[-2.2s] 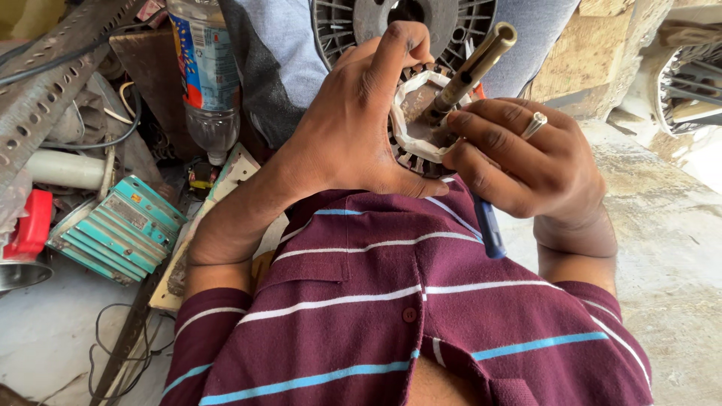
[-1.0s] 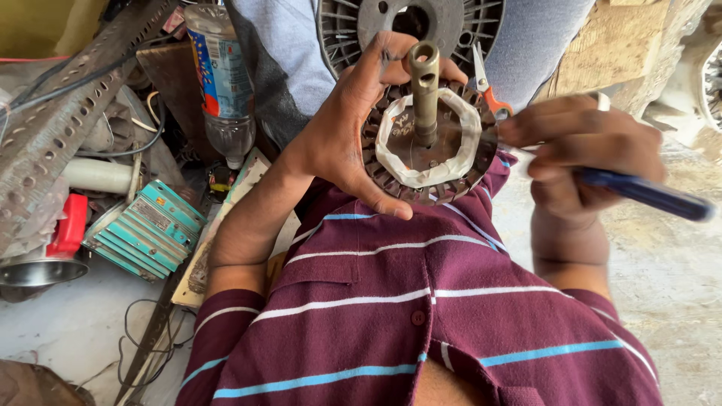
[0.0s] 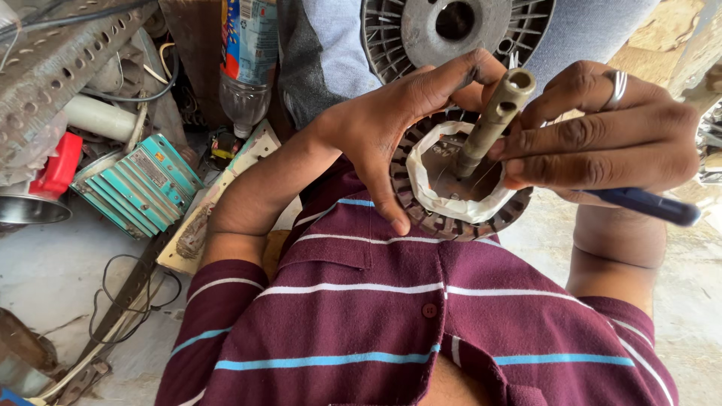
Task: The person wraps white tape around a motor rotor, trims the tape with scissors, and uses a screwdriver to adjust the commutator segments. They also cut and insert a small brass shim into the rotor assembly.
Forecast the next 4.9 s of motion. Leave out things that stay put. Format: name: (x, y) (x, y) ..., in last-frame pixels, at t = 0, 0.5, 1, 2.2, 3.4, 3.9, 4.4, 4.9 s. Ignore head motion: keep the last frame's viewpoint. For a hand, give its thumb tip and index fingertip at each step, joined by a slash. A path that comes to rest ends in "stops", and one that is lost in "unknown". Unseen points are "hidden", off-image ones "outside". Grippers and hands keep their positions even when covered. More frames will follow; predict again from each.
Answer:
motor rotor with shaft and white tape: (461, 173) (455, 207) (457, 198) (458, 172) (420, 66) (448, 43) (466, 35) (465, 27)
blue-handled screwdriver: (604, 194) (585, 193) (587, 204) (607, 166) (508, 167) (601, 21) stops
left hand: (397, 235)/(503, 76) (386, 247)/(494, 161) (409, 243)/(495, 165) (439, 163)/(475, 132) (345, 83)/(439, 52) (396, 85)/outside (449, 89)/outside (449, 83)/outside
right hand: (516, 183)/(516, 167) (509, 208)/(505, 207) (535, 219)/(523, 208) (538, 155)/(555, 144) (499, 153)/(497, 144) (558, 61)/(552, 51) (528, 38)/(532, 21) (501, 19)/outside

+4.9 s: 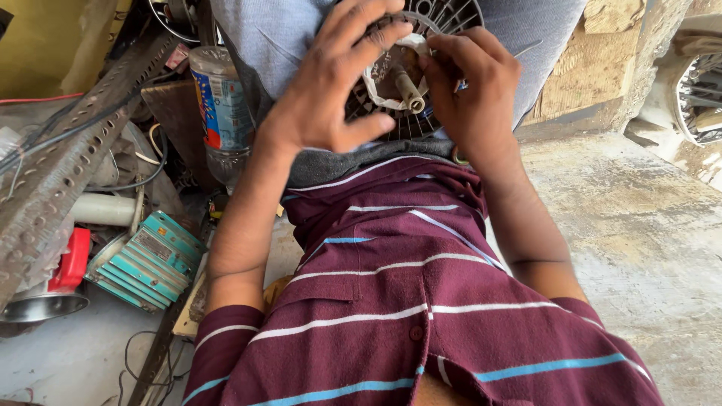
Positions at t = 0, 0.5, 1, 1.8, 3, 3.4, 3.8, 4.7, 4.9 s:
motor rotor with shaft and white tape: (397, 74) (406, 69) (391, 60) (391, 60) (391, 60) (391, 60) (391, 60) (382, 45) (393, 48)
left hand: (399, 121)/(403, 26) (410, 38)/(408, 26) (386, 84)/(390, 80) (399, 95)/(386, 72) (389, 88)/(378, 84) (385, 91)/(378, 83) (395, 84)/(393, 79) (386, 83)/(379, 70) (382, 72)/(378, 41)
right hand: (431, 59)/(431, 43) (425, 55)/(431, 48) (442, 91)/(440, 80) (426, 83)/(425, 70) (466, 77)/(470, 74) (422, 74)/(425, 59) (430, 72)/(432, 71) (411, 87)/(405, 76) (493, 57)/(492, 54)

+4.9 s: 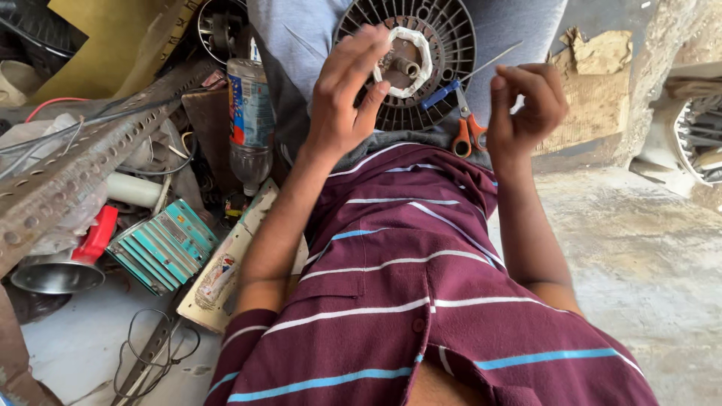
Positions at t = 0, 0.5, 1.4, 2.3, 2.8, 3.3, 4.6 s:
motor rotor with shaft and white tape: (402, 61) (391, 83) (390, 56) (441, 69) stops
blue-handled screwdriver: (465, 79) (465, 79) (485, 102) hidden hidden hidden hidden
orange-handled scissors: (466, 120) (466, 128) (466, 142) hidden hidden hidden hidden
plastic bottle with blue label: (250, 122) (250, 122) (250, 122) (250, 122) (250, 122) (262, 86) (151, 38)
left hand: (392, 82)/(389, 55) (378, 42)/(393, 42) (401, 81)/(366, 5) (297, 42)/outside (234, 67)/(198, 44) (276, 113)/(220, 64) (168, 11)/outside
right hand: (491, 70)/(490, 66) (444, 130)/(452, 92) (463, 106)/(469, 81) unknown

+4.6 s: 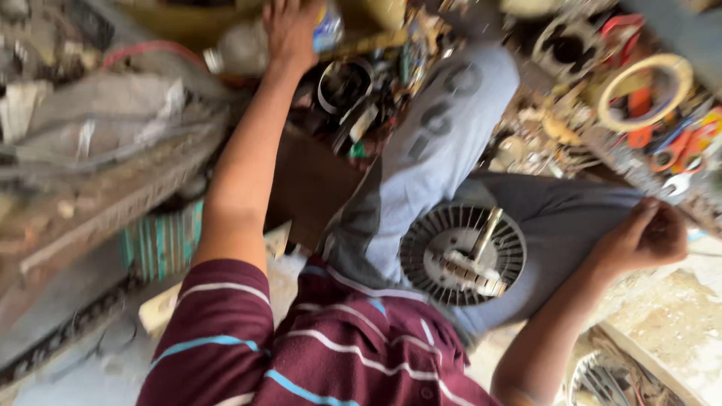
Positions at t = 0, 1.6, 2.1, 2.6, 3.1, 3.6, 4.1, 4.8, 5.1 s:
plastic bottle with blue label: (276, 41) (282, 17) stops
small folded brass-coloured shim: hidden hidden hidden hidden (590, 246) (526, 313) (511, 303) (543, 270) (543, 270)
roll of masking tape: (644, 94) outside hidden hidden hidden hidden hidden hidden hidden
left hand: (310, 49)/outside (597, 115)/(599, 106) (609, 94)/(604, 94) (637, 108)/(641, 81) (572, 246)/(595, 222) (498, 292)/(522, 279) (486, 239)/(505, 230) (466, 316)/(504, 245) (460, 316)/(500, 268)
right hand: (670, 190)/(678, 199) (701, 140)/(721, 123) unknown

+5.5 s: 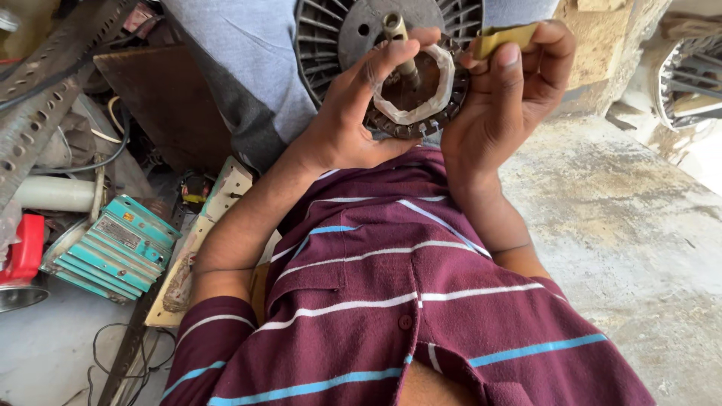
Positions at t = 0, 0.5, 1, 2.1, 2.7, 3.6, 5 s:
motor rotor with shaft and white tape: (414, 88) (411, 90) (402, 90) (400, 89) (399, 87) (395, 87) (406, 68)
small folded brass-coloured shim: (504, 39) (506, 43) (521, 68) (507, 51) (506, 50) (451, 131) (436, 87)
left hand: (428, 142)/(412, 49) (424, 137)/(410, 49) (418, 138)/(399, 41) (418, 135)/(397, 37) (417, 133)/(391, 33) (433, 139)/(372, 16) (409, 105)/(366, 1)
right hand: (511, 54)/(532, 40) (513, 58)/(534, 40) (527, 81)/(550, 65) (516, 49)/(536, 36) (515, 49)/(537, 37) (462, 139)/(476, 139) (440, 87)/(459, 94)

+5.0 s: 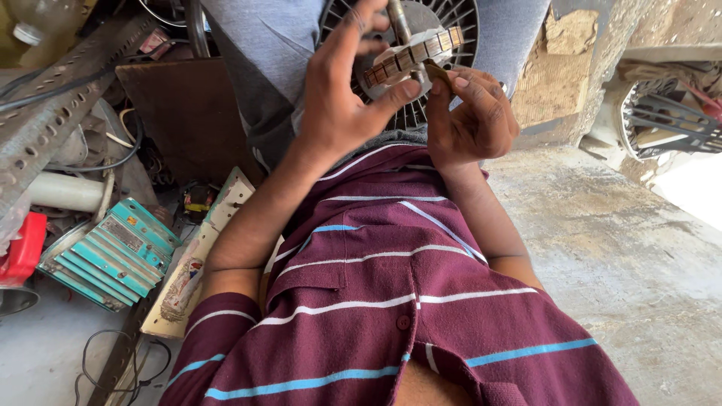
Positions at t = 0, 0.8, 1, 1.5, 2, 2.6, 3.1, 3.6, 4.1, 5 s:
motor rotor with shaft and white tape: (413, 56) (414, 51) (418, 49) (417, 45) (415, 43) (411, 39) (425, 51) (422, 45) (413, 29) (413, 21)
small folded brass-coloured shim: (439, 76) (428, 63) (429, 61) (422, 51) (421, 45) hidden hidden hidden hidden hidden
left hand: (416, 87)/outside (420, 63)/(408, 37) (419, 67)/(406, 30) (419, 66)/(408, 27) (432, 61)/(415, 22) (425, 54)/(407, 23) (424, 72)/(412, 38) (417, 66)/(403, 35) (414, 46)/(400, 16) (416, 40)/(404, 14)
right hand: (442, 77)/(459, 80) (434, 68)/(442, 65) (436, 66)/(442, 62) (431, 58)/(434, 44) (424, 52)/(436, 23) (438, 53)/(435, 17) unknown

